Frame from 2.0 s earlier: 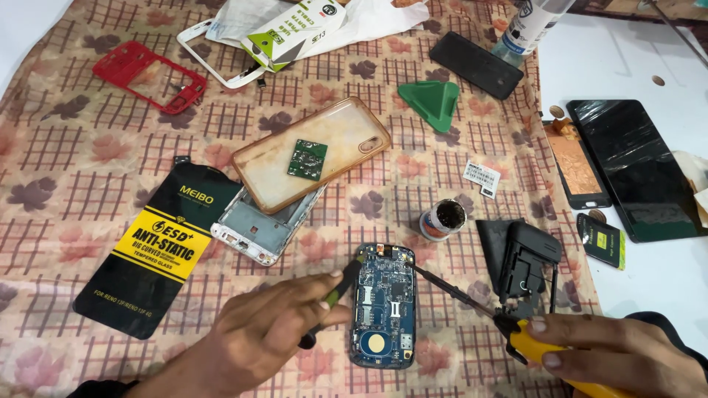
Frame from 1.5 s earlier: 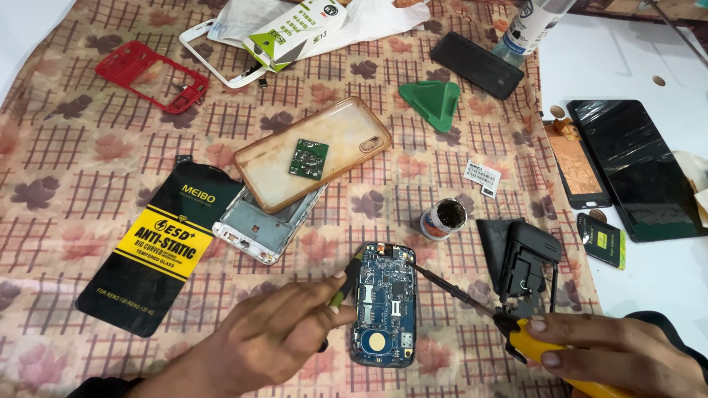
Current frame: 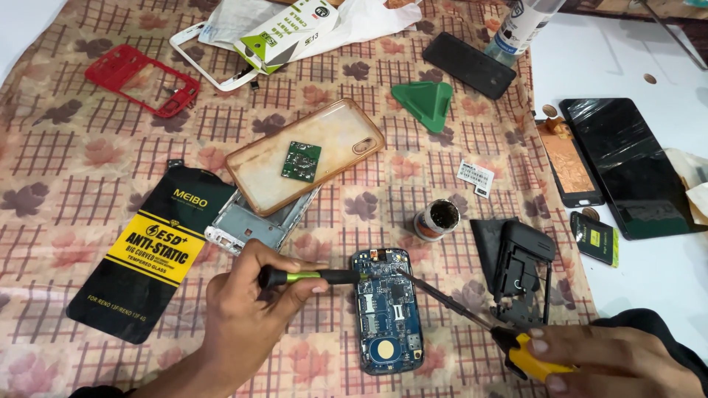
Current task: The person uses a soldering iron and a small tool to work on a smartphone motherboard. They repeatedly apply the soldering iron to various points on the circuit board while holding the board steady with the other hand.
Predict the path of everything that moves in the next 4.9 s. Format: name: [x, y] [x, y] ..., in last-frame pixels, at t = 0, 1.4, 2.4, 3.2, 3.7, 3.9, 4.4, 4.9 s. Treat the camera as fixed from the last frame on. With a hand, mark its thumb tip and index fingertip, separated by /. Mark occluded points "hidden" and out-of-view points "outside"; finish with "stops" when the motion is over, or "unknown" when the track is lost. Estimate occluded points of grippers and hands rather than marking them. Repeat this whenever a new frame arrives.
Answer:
yellow-handled soldering iron: [523, 354] [520, 367] [521, 349] [520, 347] [520, 344] [521, 344] [518, 338] [529, 350]
black and green precision screwdriver: [315, 276] [324, 282] [294, 266] [297, 280] [313, 295] stops
left hand: [317, 282]/[289, 269] [321, 286]/[298, 274] [284, 260]/[266, 241] [283, 278]/[276, 260] [308, 299]/[288, 300] stops
right hand: [555, 383]/[555, 372] outside/[566, 385] [552, 379]/[557, 371] [550, 384]/[552, 371] [548, 381]/[548, 369] [543, 378]/[544, 366] [549, 376]/[548, 359] [558, 391]/[557, 375]

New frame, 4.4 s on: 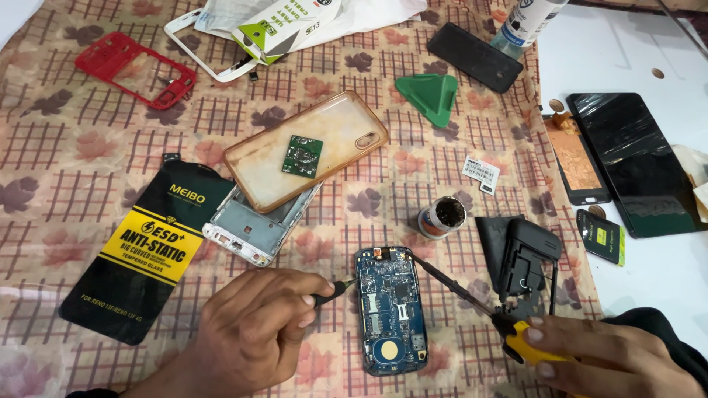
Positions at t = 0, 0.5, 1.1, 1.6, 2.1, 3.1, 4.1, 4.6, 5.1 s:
yellow-handled soldering iron: [522, 338] [533, 350] [529, 355] [516, 377] [507, 382] [528, 374] [523, 367] [524, 371] [523, 375]
right hand: [553, 377]/[553, 360] [562, 392]/[561, 377] [569, 396]/[561, 379] outside/[549, 382] outside/[529, 375] outside/[571, 394] [566, 397]/[551, 363] outside/[557, 390] [565, 389]/[563, 384]

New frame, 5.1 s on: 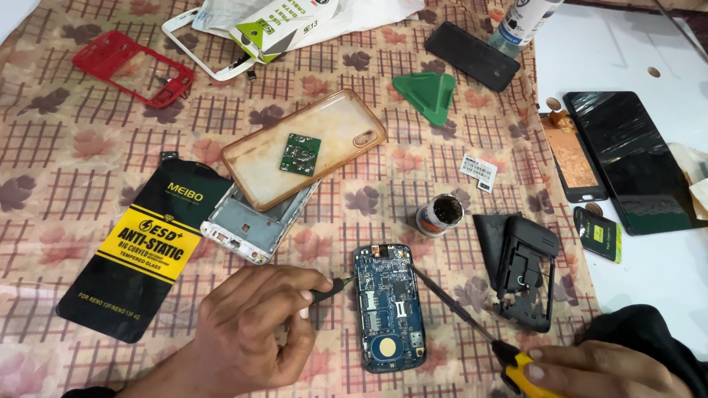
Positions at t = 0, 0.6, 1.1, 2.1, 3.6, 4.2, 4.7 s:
yellow-handled soldering iron: [520, 370] [518, 367] [520, 370] [561, 331] [611, 206] [543, 249] [533, 252]
right hand: [562, 383]/[559, 379] [557, 391]/[559, 385] [568, 388]/[562, 382] [571, 376]/[573, 354] outside/[684, 169] [590, 234]/[607, 225] [558, 246]/[576, 230]

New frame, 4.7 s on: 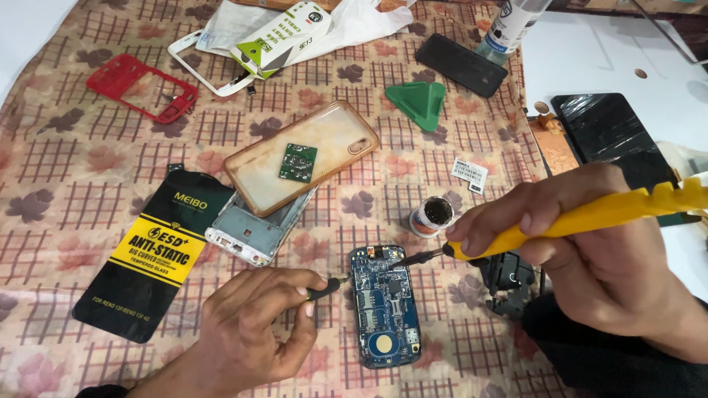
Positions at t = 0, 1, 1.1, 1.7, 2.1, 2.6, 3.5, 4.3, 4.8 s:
yellow-handled soldering iron: [502, 240] [506, 251] [507, 257] [514, 216] [508, 226] [502, 235] [505, 245] stops
right hand: [525, 234]/[536, 218] [528, 253]/[539, 253] [527, 262]/[540, 259] [539, 215]/[558, 181] [532, 226]/[541, 196] [529, 232]/[537, 205] [533, 254]/[553, 243] [537, 255]/[559, 233] [527, 259]/[543, 234]

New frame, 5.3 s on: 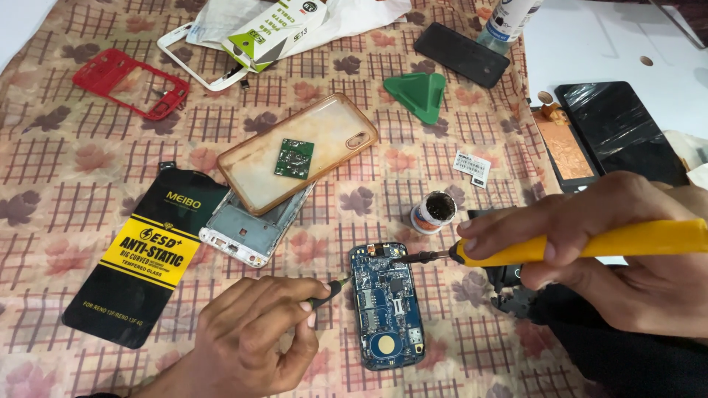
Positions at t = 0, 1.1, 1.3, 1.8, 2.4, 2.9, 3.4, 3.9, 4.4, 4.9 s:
yellow-handled soldering iron: [509, 251] [510, 253] [511, 248] [511, 250] [509, 257] [510, 256] [515, 257] [512, 257] [516, 272] [516, 286]
right hand: [531, 266]/[551, 234] [529, 266]/[543, 253] [524, 259]/[539, 250] [533, 266]/[550, 247] [527, 275]/[544, 262] [522, 277]/[527, 272] [540, 275]/[554, 258] [537, 264]/[550, 247] [565, 282]/[590, 282] [580, 316]/[579, 312]

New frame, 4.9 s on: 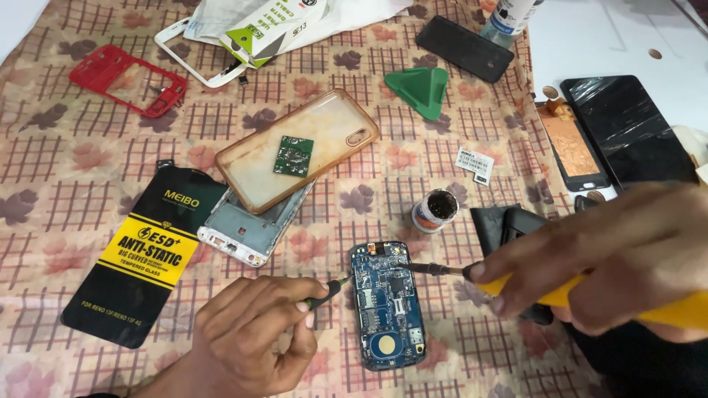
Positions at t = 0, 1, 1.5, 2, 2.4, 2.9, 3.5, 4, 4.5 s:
right hand: [586, 318]/[585, 314] [598, 343]/[607, 329] [568, 308]/[607, 312] [567, 311]/[611, 316] [558, 305]/[600, 307] [558, 310]/[604, 309] [557, 316]/[602, 312] [564, 333]/[605, 326] [559, 333]/[592, 326]

